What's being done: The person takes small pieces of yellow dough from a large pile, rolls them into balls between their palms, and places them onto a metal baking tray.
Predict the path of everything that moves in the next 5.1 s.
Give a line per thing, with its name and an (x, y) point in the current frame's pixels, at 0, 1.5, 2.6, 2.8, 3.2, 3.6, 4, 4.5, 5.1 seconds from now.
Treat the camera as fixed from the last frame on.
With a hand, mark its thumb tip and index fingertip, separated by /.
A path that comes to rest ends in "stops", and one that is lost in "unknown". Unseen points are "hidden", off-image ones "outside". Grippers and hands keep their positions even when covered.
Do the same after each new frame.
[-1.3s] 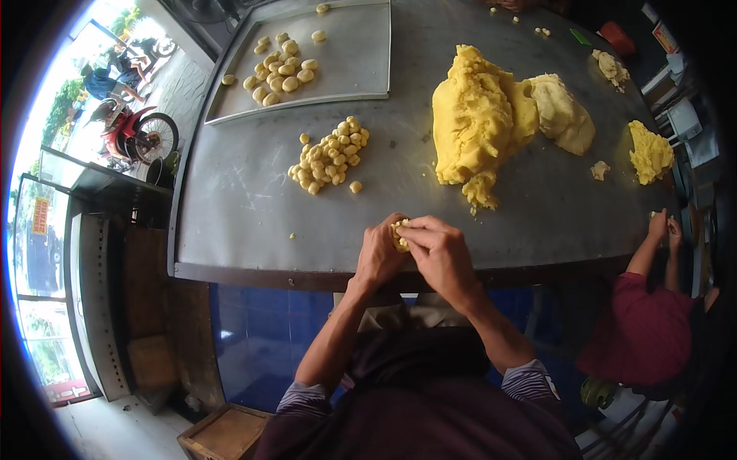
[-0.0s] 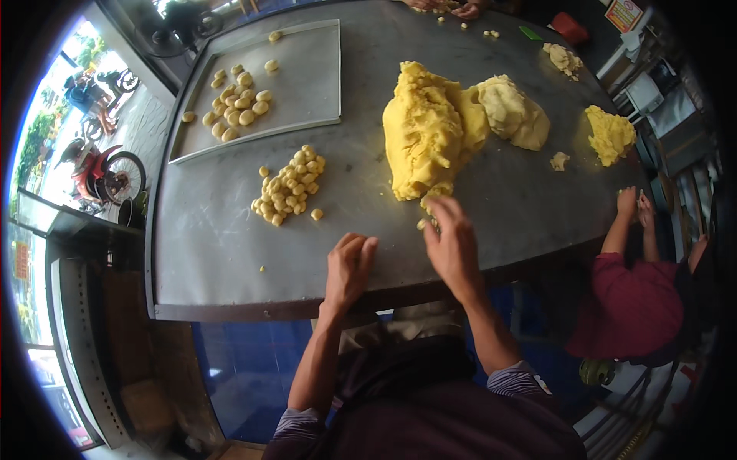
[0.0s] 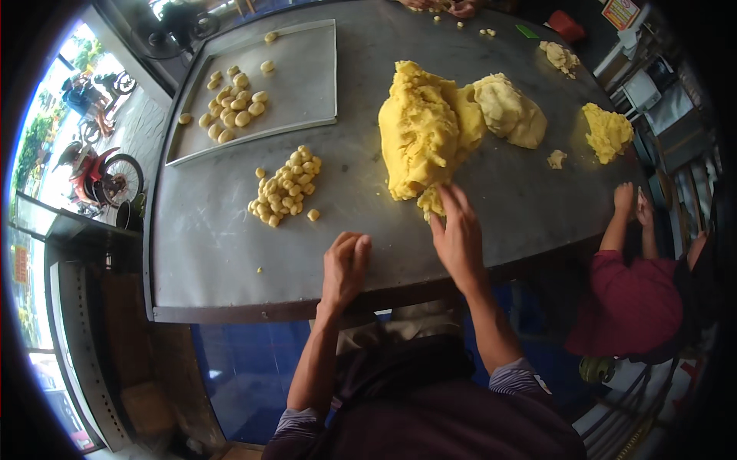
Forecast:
small pale dough ball: hidden hidden hidden hidden (331, 262) (330, 258) (329, 255) (314, 247) (330, 243)
pinch of yellow dough filling: hidden hidden hidden hidden hidden hidden hidden (403, 241) (356, 231)
left hand: (366, 239)/(367, 247) (318, 204)/(307, 209) (323, 245)/(310, 237) (333, 209)/(324, 202) (343, 218)/(334, 209) (337, 225)/(325, 211) (318, 243)/(313, 238) (309, 245)/(307, 234) (322, 234)/(328, 231)
right hand: (429, 214)/(440, 186) (417, 228)/(424, 201) (434, 225)/(436, 201) (437, 233)/(440, 206) (444, 226)/(447, 200) (436, 221)/(432, 206) (451, 237)/(452, 208) (418, 251)/(405, 241) (376, 249)/(356, 235)

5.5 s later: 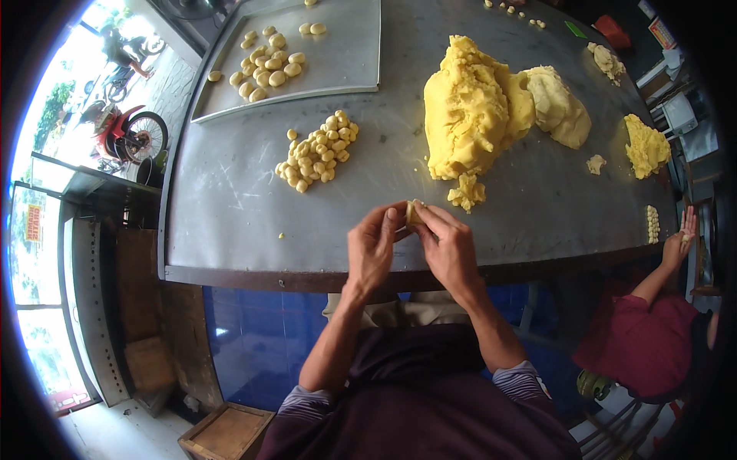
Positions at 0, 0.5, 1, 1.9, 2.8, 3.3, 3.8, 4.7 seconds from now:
small pale dough ball: (411, 214) (397, 219) hidden hidden (364, 229) (328, 38) stops
left hand: (395, 210)/(402, 206) (407, 226)/(399, 214) (418, 234)/(417, 222) (392, 218)/(390, 208) (361, 237)/(365, 214) (296, 131)/(292, 127) (391, 181)/(375, 175) (386, 187)/(379, 177)
right hand: (419, 227)/(414, 201) (404, 233)/(398, 224) (412, 225)/(411, 197) (468, 209)/(467, 186) (464, 211)/(477, 178) (475, 209)/(474, 182) (478, 214)/(483, 191) (498, 207)/(495, 191)

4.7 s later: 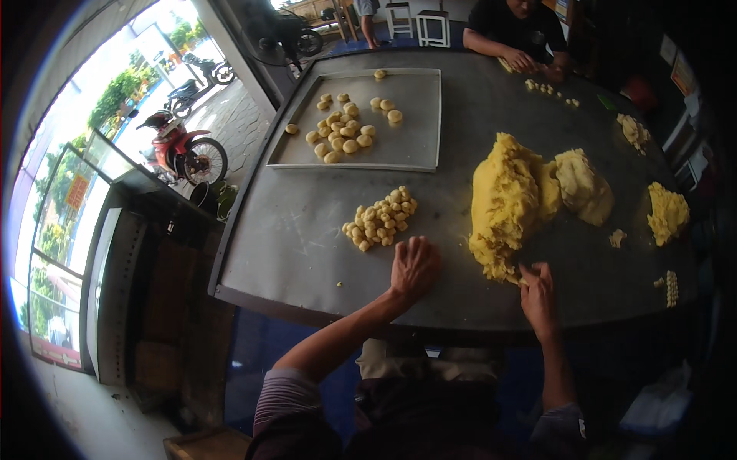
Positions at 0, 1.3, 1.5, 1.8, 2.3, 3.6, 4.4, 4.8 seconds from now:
small pale dough ball: hidden (440, 282) (459, 284) (440, 288) (444, 296) hidden (414, 281) (416, 286)
pinch of yellow dough filling: hidden (505, 294) (471, 278) (444, 284) (446, 294) hidden hidden hidden
left hand: (433, 259)/(429, 249) (437, 275)/(439, 274) (459, 277)/(464, 275) (449, 289)/(446, 282) (457, 300)/(454, 285) (457, 279)/(453, 291) (412, 278)/(413, 269) (427, 237)/(418, 238)
right hand: (526, 282)/(525, 267) (512, 319)/(505, 293) (476, 307)/(475, 278) (453, 299)/(447, 280) (448, 303)/(452, 276) (500, 272)/(509, 245) (499, 289)/(507, 264) (498, 281)/(502, 263)

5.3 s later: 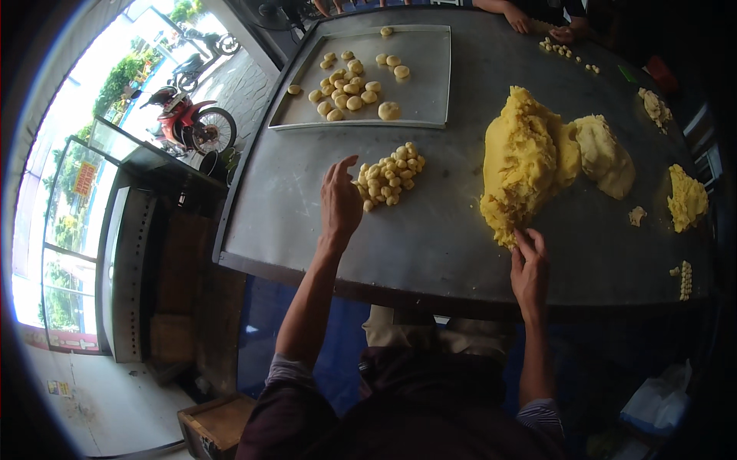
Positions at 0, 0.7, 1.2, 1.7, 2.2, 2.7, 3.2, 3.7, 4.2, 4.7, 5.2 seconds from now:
small pale dough ball: (389, 110) (369, 98) stops
small pale dough ball: hidden hidden hidden hidden (409, 241) (476, 251) (458, 259) (460, 265) (447, 260) (434, 255) (421, 250)
pinch of yellow dough filling: hidden hidden hidden (537, 245) (539, 242) (502, 248) (461, 254) hidden hidden hidden hidden
left hand: (351, 184)/(356, 160) (425, 248)/(417, 231) (442, 222)/(434, 200) (429, 213)/(420, 199) (404, 240)/(401, 232) (462, 245)/(468, 240) (460, 264)/(457, 251) (474, 274)/(474, 256) (467, 255)/(463, 260) (427, 237)/(435, 239) (419, 239)/(415, 242)
right hand: (513, 250)/(517, 228) (530, 245)/(529, 224) (526, 253)/(529, 233) (541, 254)/(547, 232) (543, 255)/(542, 237) (477, 269)/(480, 241) (464, 264)/(462, 248) (455, 267)/(462, 235) (492, 240)/(496, 215) (507, 257)/(509, 241) (516, 249)/(518, 239)

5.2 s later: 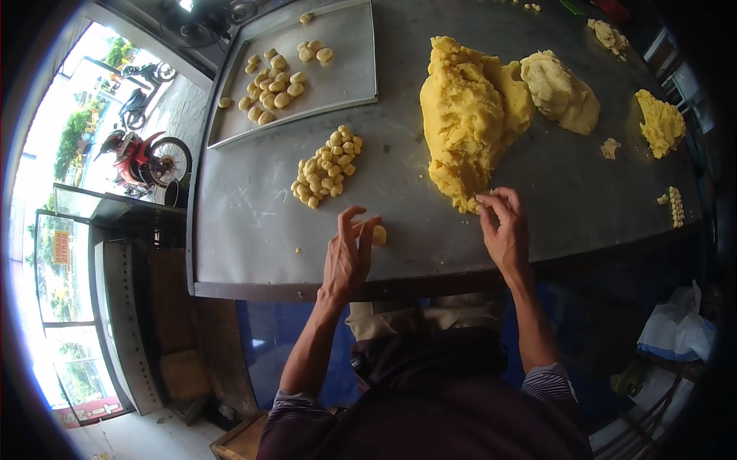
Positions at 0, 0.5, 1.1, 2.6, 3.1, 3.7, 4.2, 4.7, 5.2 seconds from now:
small pale dough ball: (378, 235) (389, 231) (318, 70) stops
small pale dough ball: hidden hidden hidden hidden (381, 235) (380, 229) (429, 223) (414, 234) (415, 242)
pinch of yellow dough filling: hidden hidden hidden hidden (496, 222) (429, 226) (423, 228) (416, 231) hidden
left hand: (372, 224)/(370, 227) (384, 223)/(380, 209) (301, 202)/(295, 190) (387, 195)/(373, 194) (390, 191)/(381, 181) (374, 227)/(368, 220) (415, 228)/(419, 220) (422, 241)/(414, 224) (432, 239)/(425, 233)
right hand: (482, 209)/(482, 197) (470, 215)/(476, 194) (475, 204)/(479, 180) (487, 209)/(484, 184) (505, 223)/(499, 202) (442, 243)/(427, 233) (434, 243)/(429, 216) (418, 248)/(412, 234) (438, 229)/(434, 202)

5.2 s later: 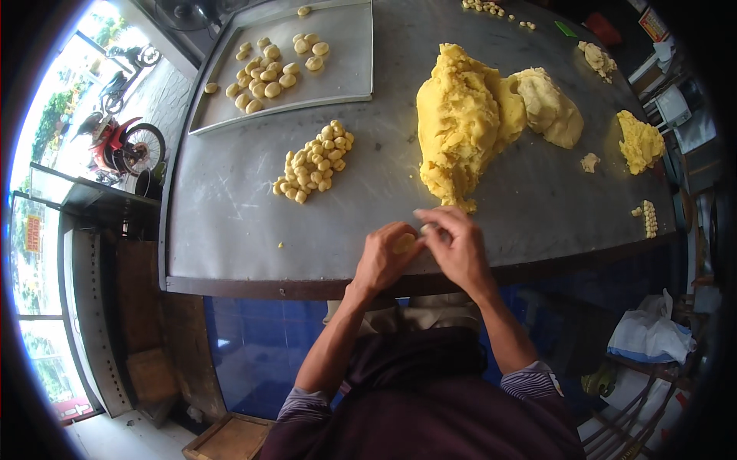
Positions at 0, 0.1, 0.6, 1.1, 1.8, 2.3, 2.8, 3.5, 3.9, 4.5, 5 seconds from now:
small pale dough ball: (403, 243) (400, 241) (384, 235) (368, 228) (329, 135) (305, 69) stops
small pale dough ball: hidden hidden hidden hidden hidden (288, 202) (276, 196) (352, 229) (357, 235) (366, 244) (369, 232)
pinch of yellow dough filling: hidden hidden hidden hidden hidden hidden (476, 199) (486, 237) (488, 226) (490, 211) hidden
left hand: (420, 240)/(413, 234) (414, 229)/(411, 232) (384, 223)/(386, 221) (357, 206)/(355, 210) (307, 188)/(303, 166) (291, 206)/(287, 194) (273, 197)/(274, 184) (352, 238)/(350, 223) (386, 189)/(369, 178) (388, 204)/(378, 188) (366, 235)/(357, 222)
right hand: (428, 230)/(425, 203) (449, 213)/(451, 184) (444, 212)/(448, 193) (465, 206)/(471, 191) (467, 208)/(472, 180) (468, 212)/(470, 192) (482, 205)/(480, 181) (489, 242)/(481, 229) (477, 211)/(474, 196) (500, 222)/(493, 196) (494, 206)/(482, 187)

